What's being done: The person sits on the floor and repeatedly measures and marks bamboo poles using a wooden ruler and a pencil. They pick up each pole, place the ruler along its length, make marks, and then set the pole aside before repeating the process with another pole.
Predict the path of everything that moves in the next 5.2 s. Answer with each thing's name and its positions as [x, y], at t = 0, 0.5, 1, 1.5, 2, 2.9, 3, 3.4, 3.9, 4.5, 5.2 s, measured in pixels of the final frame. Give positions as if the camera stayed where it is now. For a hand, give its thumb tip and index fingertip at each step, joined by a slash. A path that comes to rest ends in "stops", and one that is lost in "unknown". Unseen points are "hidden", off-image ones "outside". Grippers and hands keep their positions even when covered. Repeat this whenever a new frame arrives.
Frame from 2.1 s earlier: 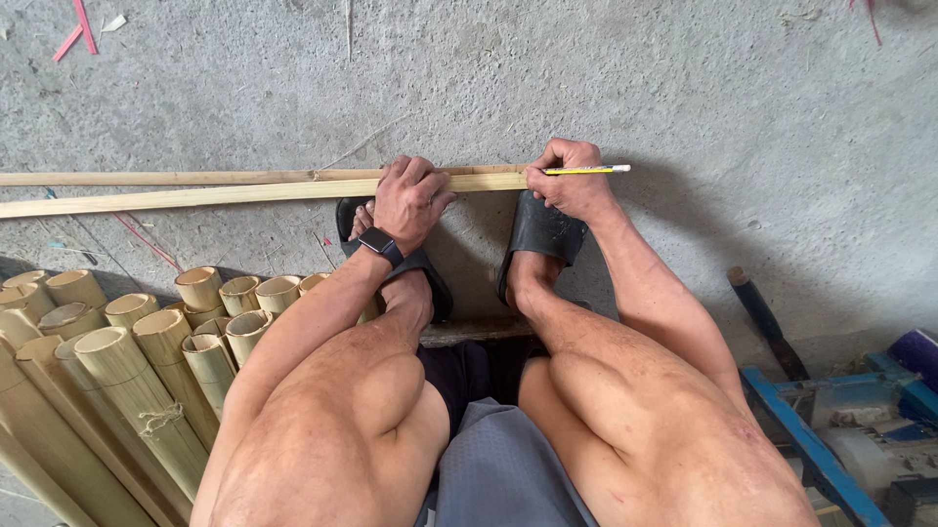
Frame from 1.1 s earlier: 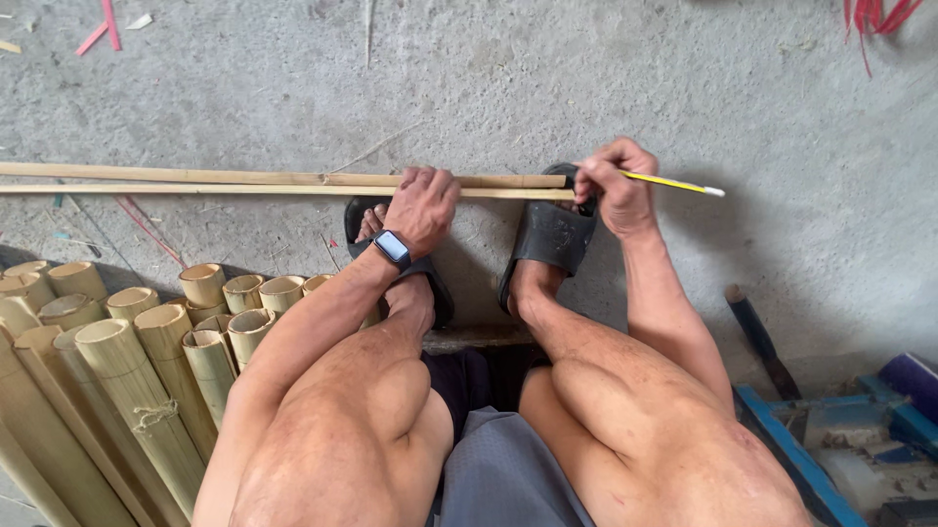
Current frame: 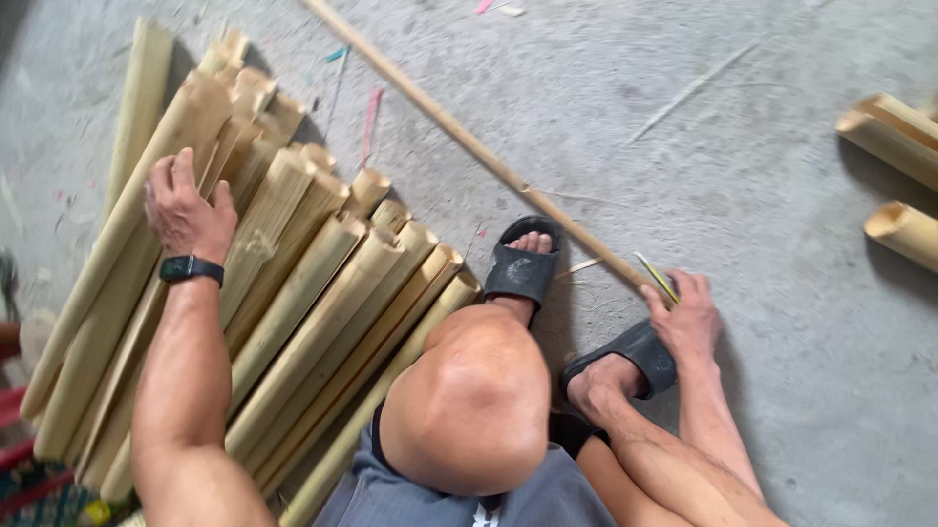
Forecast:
yellow pencil: [657, 278] [686, 310] [647, 313] [621, 302] [655, 298] [709, 321] [728, 321] [735, 334] [721, 293] [700, 301] [693, 296]
long thin wooden ruler stick: [469, 141] [497, 203] [523, 245] [535, 235] [567, 244] [584, 240] [590, 221] [593, 202] [608, 209] [604, 244] [668, 261]
split bamboo pole: hidden outside outside [819, 182] [689, 142] [632, 232] [622, 228] [598, 226] [645, 229] [671, 276] [655, 267]
left hand: [223, 189]/[194, 154] [700, 143]/[744, 99] [782, 123]/[849, 76] [618, 164]/[658, 112] [541, 141]/[563, 95] [532, 181]/[543, 145] [534, 156]/[527, 135] [470, 64]/[443, 35] [423, 37]/[401, 14] [402, 47]/[367, 23] [558, 224]/[580, 160]
right hand: [650, 290]/[667, 275] [689, 349]/[696, 331] [674, 348]/[669, 336] [656, 328]/[651, 307] [672, 324]/[678, 312] [709, 335]/[722, 320] [720, 332]/[733, 319] [718, 338]/[733, 327] [720, 311]/[730, 301] [694, 317]/[705, 312] [685, 308]/[697, 310]

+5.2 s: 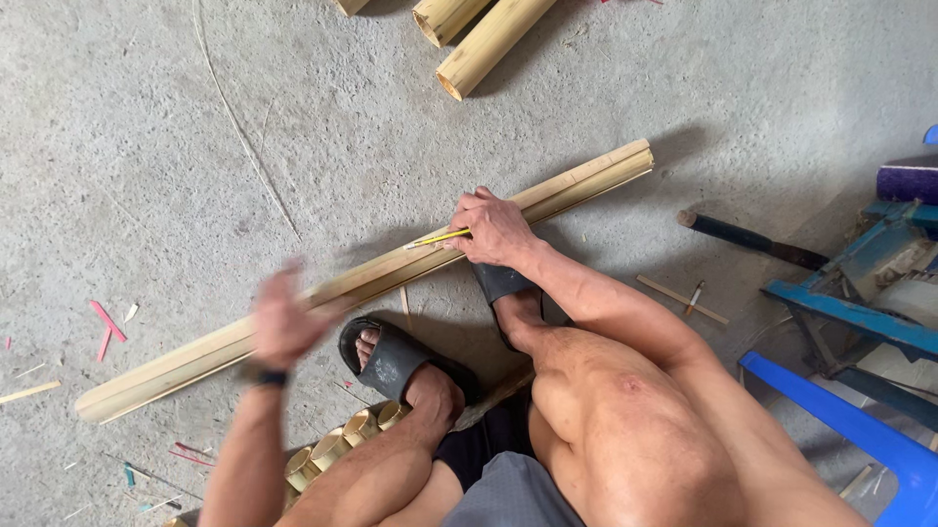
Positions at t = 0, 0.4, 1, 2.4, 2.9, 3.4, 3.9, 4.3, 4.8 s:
yellow pencil: [441, 237] [441, 236] [472, 208] [476, 222] [481, 216] [480, 212] [480, 213] [492, 224] [487, 231]
long thin wooden ruler stick: [374, 269] [367, 278] [204, 337] [185, 313] stops
split bamboo pole: [374, 283] [369, 288] [218, 349] [216, 345] [227, 337] [234, 335] stops
left hand: [335, 312]/[286, 268] [382, 284]/[382, 251] [228, 361]/[226, 325] [319, 342]/[286, 292] [385, 291]/[369, 259] stops
right hand: [448, 249]/[456, 238] [451, 238]/[458, 225] [437, 238]/[433, 239] [428, 247]/[436, 245] [434, 239]/[445, 237] [437, 236]/[448, 233] [442, 243]/[451, 241] stops

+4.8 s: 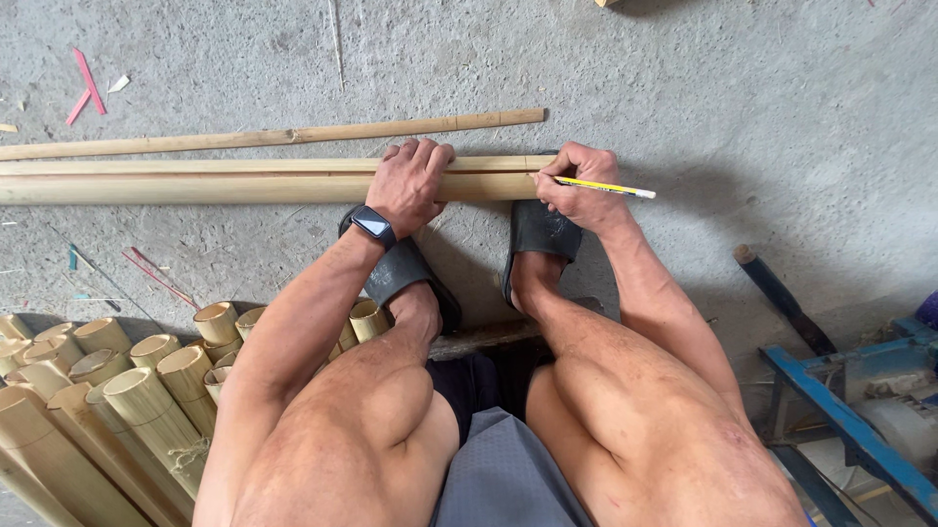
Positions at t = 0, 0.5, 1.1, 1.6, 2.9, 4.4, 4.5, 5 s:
yellow pencil: [598, 186] [593, 172] [594, 169] [589, 168] [601, 157] [593, 164] [590, 168] [613, 174]
split bamboo pole: [271, 180] [272, 196] [273, 198] [276, 200] [278, 185] [283, 172] [283, 171] [195, 185]
left hand: [440, 203]/[448, 156] [441, 207]/[449, 159] [441, 204]/[444, 158] [443, 204]/[443, 156] [452, 203]/[453, 150] [450, 195]/[455, 148] [449, 195]/[455, 152] [427, 171]/[434, 143]
right hand: [535, 177]/[547, 183] [535, 167]/[546, 172] [540, 179]/[550, 180] [538, 180]/[549, 182] [540, 167]/[553, 168] [539, 180]/[552, 180] [538, 183]/[547, 182] [538, 155]/[547, 161]

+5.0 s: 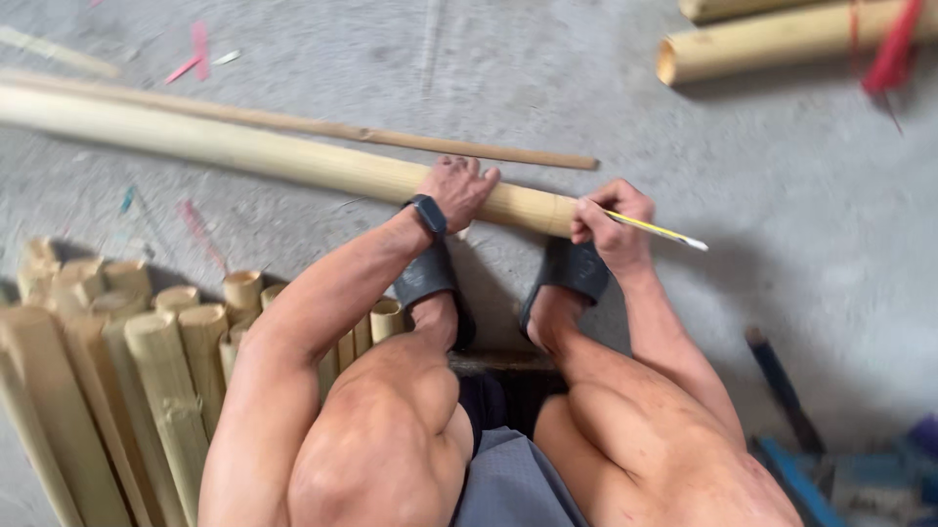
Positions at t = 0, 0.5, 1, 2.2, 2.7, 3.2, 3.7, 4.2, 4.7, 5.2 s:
yellow pencil: [648, 228] [612, 217] [621, 208] [596, 186] [551, 210] [483, 102] [541, 180] [494, 146] [673, 119] [601, 208]
long thin wooden ruler stick: [286, 124] [286, 124] [286, 124] [286, 124] [286, 124] [286, 124] [286, 124] [266, 125] [411, 145] [477, 179]
split bamboo pole: [278, 157] outside [19, 491] hidden hidden outside stops
whole round bamboo pole: [799, 35] [799, 35] [799, 35] [641, 144] [375, 178] outside [443, 185] [484, 199] [483, 205] [483, 219]
left hand: [471, 193]/[483, 170] [151, 259]/[74, 208] [137, 400]/[13, 389] [438, 214]/[441, 171] [213, 276]/[191, 231] [515, 227]/[491, 133] [256, 133]/[279, 137] [337, 165]/[353, 192] [208, 163]/[121, 171] [167, 147]/[110, 144]
right hand: [583, 198]/[589, 205] [559, 192]/[565, 197] [581, 182]/[569, 199] [584, 198]/[589, 206] [556, 169]/[565, 173] [427, 152]/[464, 13] [516, 198]/[533, 176] [519, 160]/[520, 135] [660, 170]/[658, 146] [597, 223]/[595, 198]

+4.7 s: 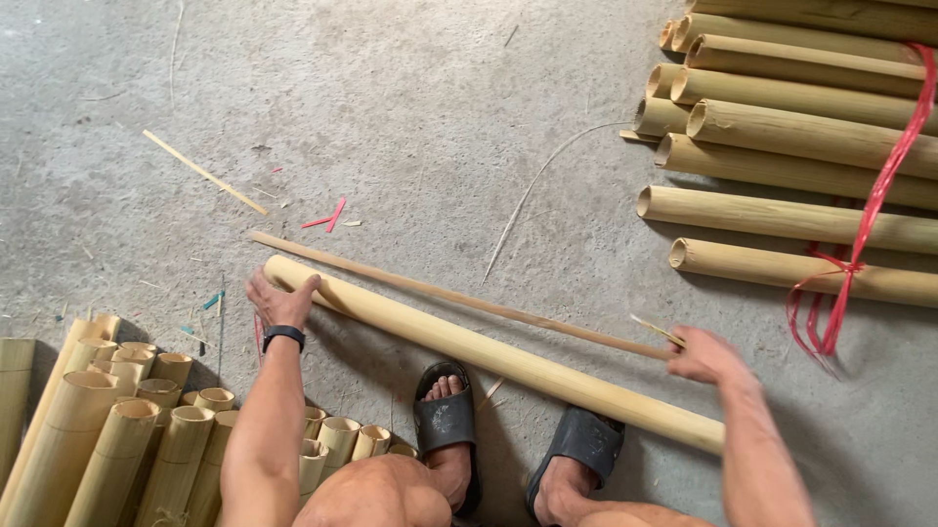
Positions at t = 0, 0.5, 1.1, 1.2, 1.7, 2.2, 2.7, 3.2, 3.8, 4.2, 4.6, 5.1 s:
yellow pencil: [660, 331] [608, 379] [623, 398] [623, 398] [617, 409] [604, 415] [601, 414] [561, 389] [689, 405] [646, 402] [641, 402] [662, 406]
long thin wooden ruler stick: [476, 303] [511, 342] [505, 353] [503, 354] [504, 355] [523, 359] [529, 361] [495, 333] [416, 294] [409, 302] [409, 304] [417, 296]
whole round bamboo pole: [513, 363] [517, 368] [507, 374] [505, 375] [505, 373] [523, 377] [528, 378] [495, 348] [416, 303] [401, 312] [401, 314] [413, 312]
left hand: [320, 282]/[258, 272] [302, 265]/[263, 254] [322, 272]/[282, 266] [323, 272]/[281, 264] [324, 273]/[283, 262] [320, 269]/[285, 258] [342, 264]/[297, 243] [519, 369]/[533, 345] [423, 332]/[441, 310] [422, 342]/[443, 316] [420, 342]/[441, 316] [514, 388]/[524, 353]
right hand: [652, 365]/[649, 348] [605, 390]/[604, 371] [620, 404]/[622, 392] [620, 405]/[622, 393] [609, 427]/[619, 392] [614, 435]/[614, 383] [618, 429]/[610, 377] [579, 404]/[576, 352] [636, 384]/[627, 389] [603, 386]/[611, 389] [601, 387]/[613, 393] [610, 382]/[618, 389]

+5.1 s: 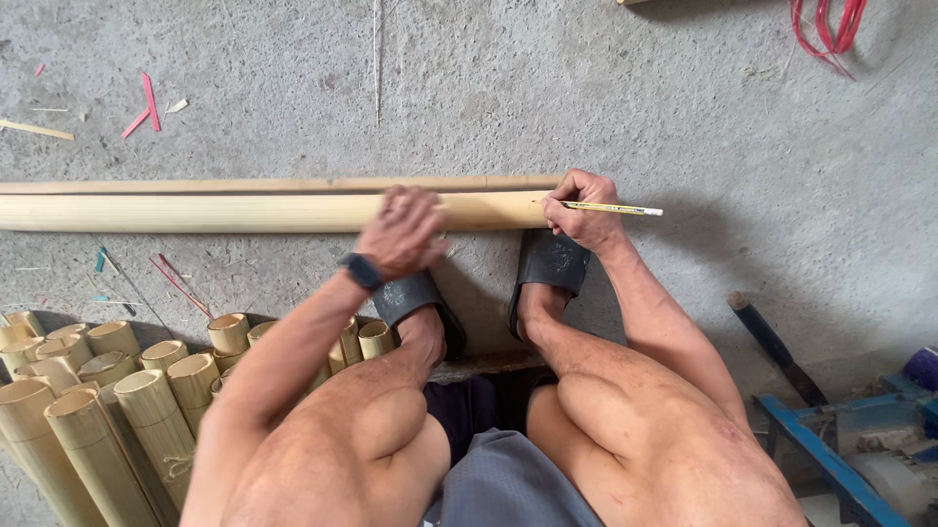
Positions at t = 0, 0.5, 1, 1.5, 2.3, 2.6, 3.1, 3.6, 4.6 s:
yellow pencil: [608, 208] [593, 199] [595, 195] [591, 197] [595, 196] [595, 200] [591, 197] [595, 196] [603, 205]
whole round bamboo pole: [271, 214] [277, 221] [278, 222] [278, 221] [281, 212] [280, 222] [279, 217] [280, 211] [255, 199]
left hand: [442, 241]/[436, 201] [467, 239]/[476, 200] [467, 238]/[473, 196] [467, 233]/[467, 193] [473, 234]/[465, 186] [475, 238]/[465, 191] [471, 236]/[467, 191] [472, 234]/[468, 189] [476, 238]/[467, 183]

